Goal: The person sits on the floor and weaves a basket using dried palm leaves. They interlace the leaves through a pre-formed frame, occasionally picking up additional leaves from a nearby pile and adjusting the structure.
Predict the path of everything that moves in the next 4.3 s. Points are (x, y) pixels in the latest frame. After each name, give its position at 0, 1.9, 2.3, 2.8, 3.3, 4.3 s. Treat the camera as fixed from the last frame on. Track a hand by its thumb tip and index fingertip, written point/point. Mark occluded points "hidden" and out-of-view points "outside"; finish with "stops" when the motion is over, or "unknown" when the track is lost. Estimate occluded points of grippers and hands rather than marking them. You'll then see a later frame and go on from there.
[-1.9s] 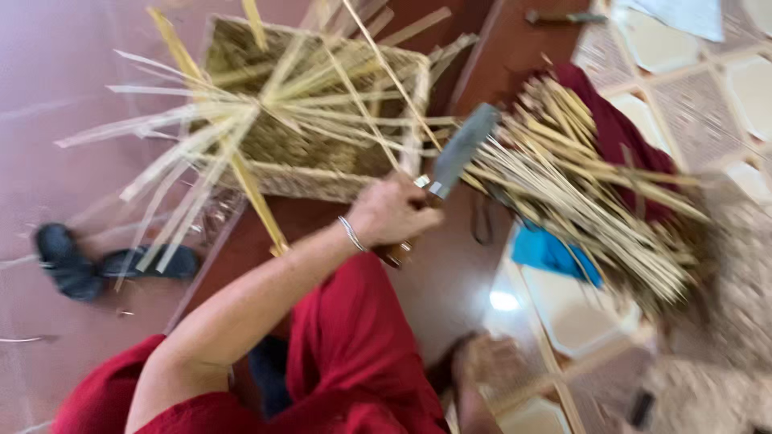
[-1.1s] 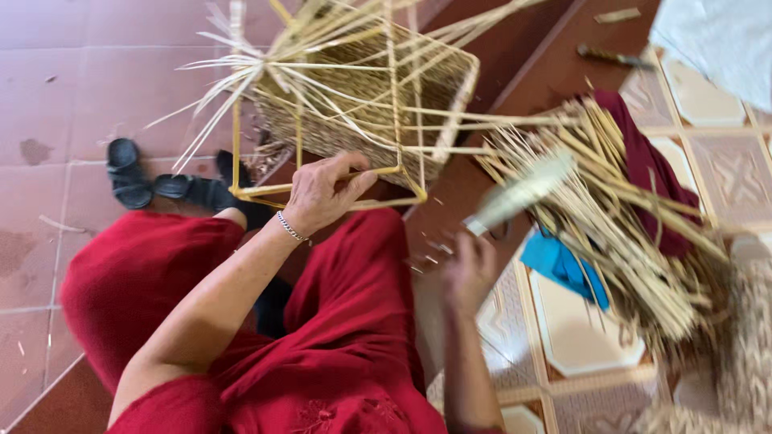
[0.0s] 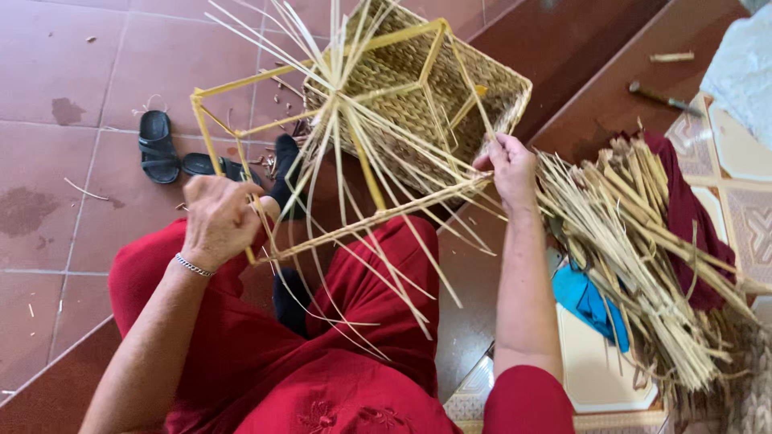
yellow basket frame with palm strips: (350, 139) outside outside outside outside outside
left hand: (247, 205)/(259, 185) outside outside outside outside outside
right hand: (491, 138)/(487, 131) outside outside outside outside outside

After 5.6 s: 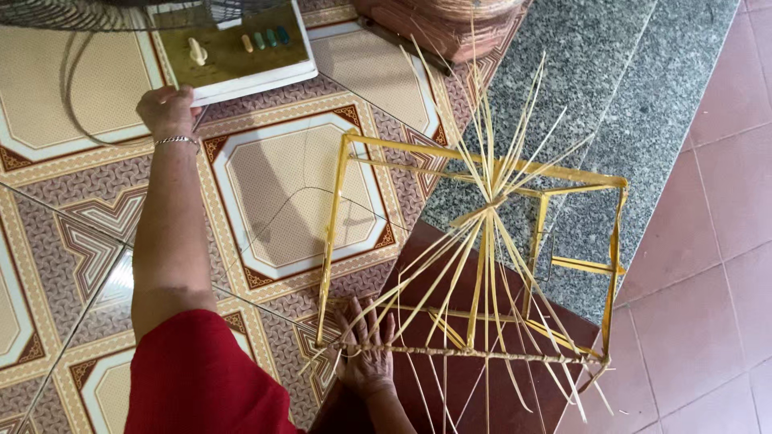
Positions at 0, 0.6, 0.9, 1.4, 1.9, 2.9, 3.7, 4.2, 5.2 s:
yellow basket frame with palm strips: (476, 253) (473, 226) (507, 241) outside outside outside outside outside outside
left hand: (190, 77)/(178, 77) (352, 266)/(343, 250) (395, 291)/(396, 291) outside outside outside outside outside outside
right hand: (321, 345)/(337, 305) (330, 329)/(344, 288) outside/(378, 402) outside outside outside outside outside outside

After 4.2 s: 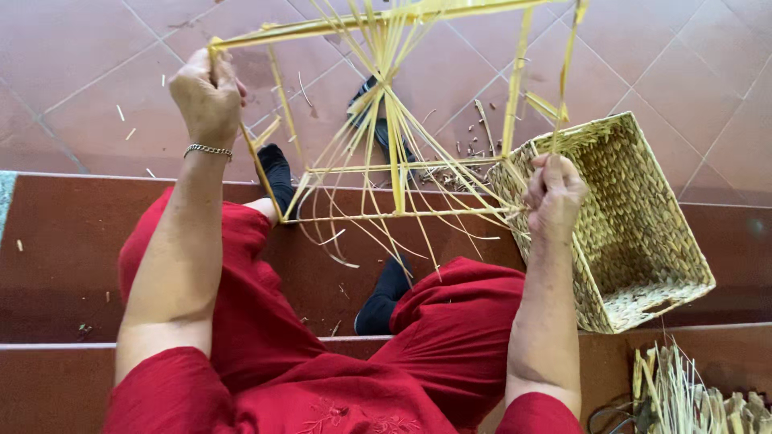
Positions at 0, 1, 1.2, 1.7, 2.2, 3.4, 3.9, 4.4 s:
yellow basket frame with palm strips: (392, 121) (428, 161) (421, 163) (432, 165) (415, 158) (367, 164) (418, 195) (441, 193)
left hand: (220, 45)/(233, 57) (452, 193)/(443, 173) (410, 159)/(406, 160) (403, 161)/(414, 157) (384, 152)/(381, 151) (322, 172)/(339, 163) (382, 189)/(385, 181) (412, 181)/(424, 175)
right hand: (556, 156)/(537, 165) (424, 234)/(421, 218) (462, 211)/(464, 206) (444, 195)/(453, 180) (434, 176)/(442, 174) (405, 199)/(402, 184) (408, 211)/(413, 200) (432, 207)/(430, 205)

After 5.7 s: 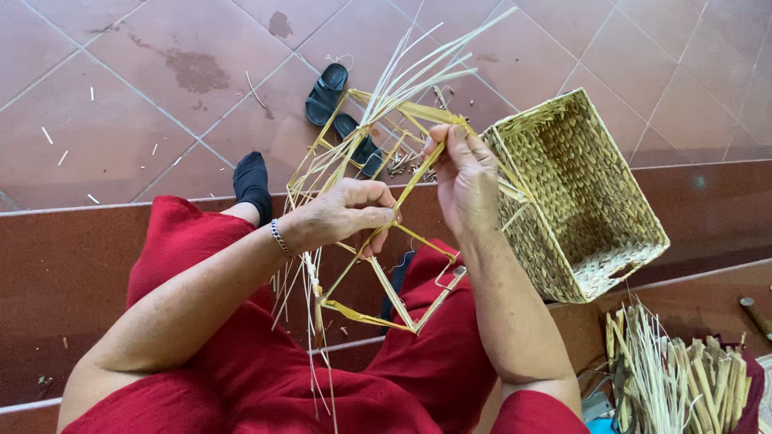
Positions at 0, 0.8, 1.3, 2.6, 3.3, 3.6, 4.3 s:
yellow basket frame with palm strips: (392, 205) (387, 217) (392, 224) (380, 149) (342, 127) (319, 120) (274, 105)
left hand: (392, 215)/(392, 223) (381, 166)/(393, 144) (407, 175)/(407, 183) (389, 169)/(389, 175) (348, 164)/(342, 169) (326, 134)/(312, 155) (264, 105)/(275, 122)
right hand: (457, 128)/(438, 132) (477, 156)/(481, 136) (479, 157)/(485, 166) (513, 111)/(504, 128) (462, 88)/(453, 105) (442, 76)/(431, 59) (368, 139)/(360, 138)

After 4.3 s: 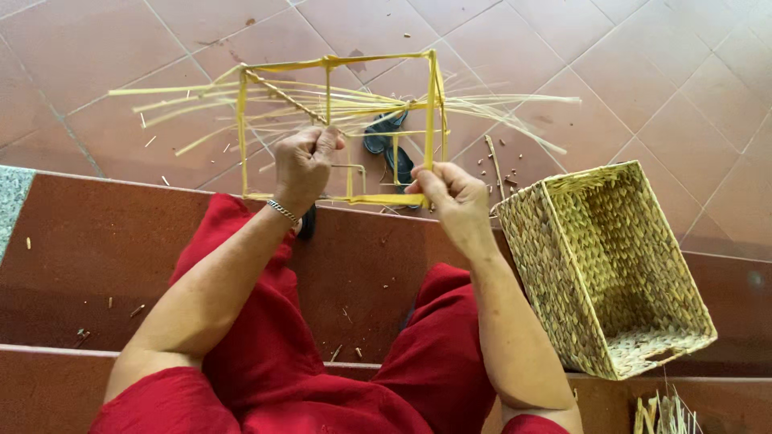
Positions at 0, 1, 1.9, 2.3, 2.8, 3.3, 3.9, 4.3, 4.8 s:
yellow basket frame with palm strips: (344, 130) (363, 151) (365, 156) (363, 159) (365, 154) (363, 154) (352, 152) stops
left hand: (334, 129)/(340, 145) (346, 146)/(342, 166) (361, 148)/(362, 125) (415, 204)/(420, 198) (421, 205)/(436, 178) (419, 203)/(424, 193) (410, 186)/(412, 176) (403, 180)/(404, 173) (406, 186)/(409, 171)
right hand: (423, 175)/(415, 173) (454, 162)/(440, 171) (455, 180)/(445, 197) (448, 183)/(429, 193) (425, 218)/(443, 183) (435, 196)/(445, 179) (432, 197)/(431, 189) (444, 183)/(440, 182) (419, 197)/(410, 187)

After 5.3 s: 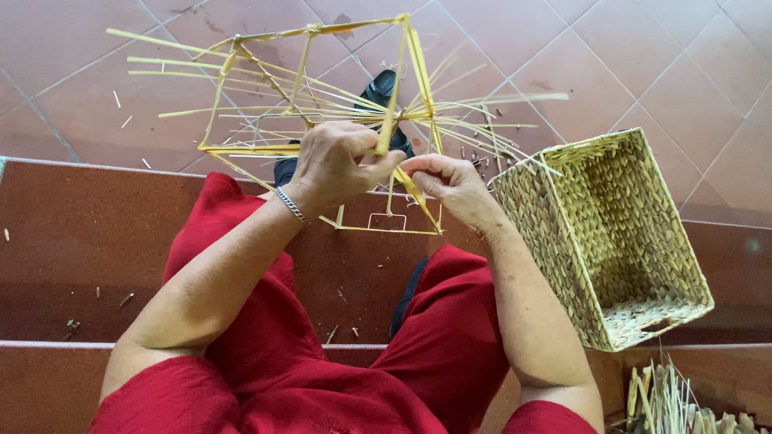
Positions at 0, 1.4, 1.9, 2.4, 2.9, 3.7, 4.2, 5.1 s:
yellow basket frame with palm strips: (328, 121) (323, 112) (316, 117) (319, 115) (322, 93) (361, 103) (354, 125) (350, 136)
left hand: (398, 158)/(376, 159) (358, 111)/(352, 128) (336, 98)/(333, 105) (346, 93)/(343, 102) (317, 69)/(318, 80) (254, 60)/(266, 73) (302, 88)/(314, 104) (335, 99)/(328, 117)
right hand: (415, 180)/(405, 172) (389, 173)/(398, 172) (429, 172)/(436, 171) (402, 162)/(393, 165) (405, 144)/(399, 146) (502, 152)/(529, 114) (402, 162)/(411, 158) (398, 179)/(407, 177)

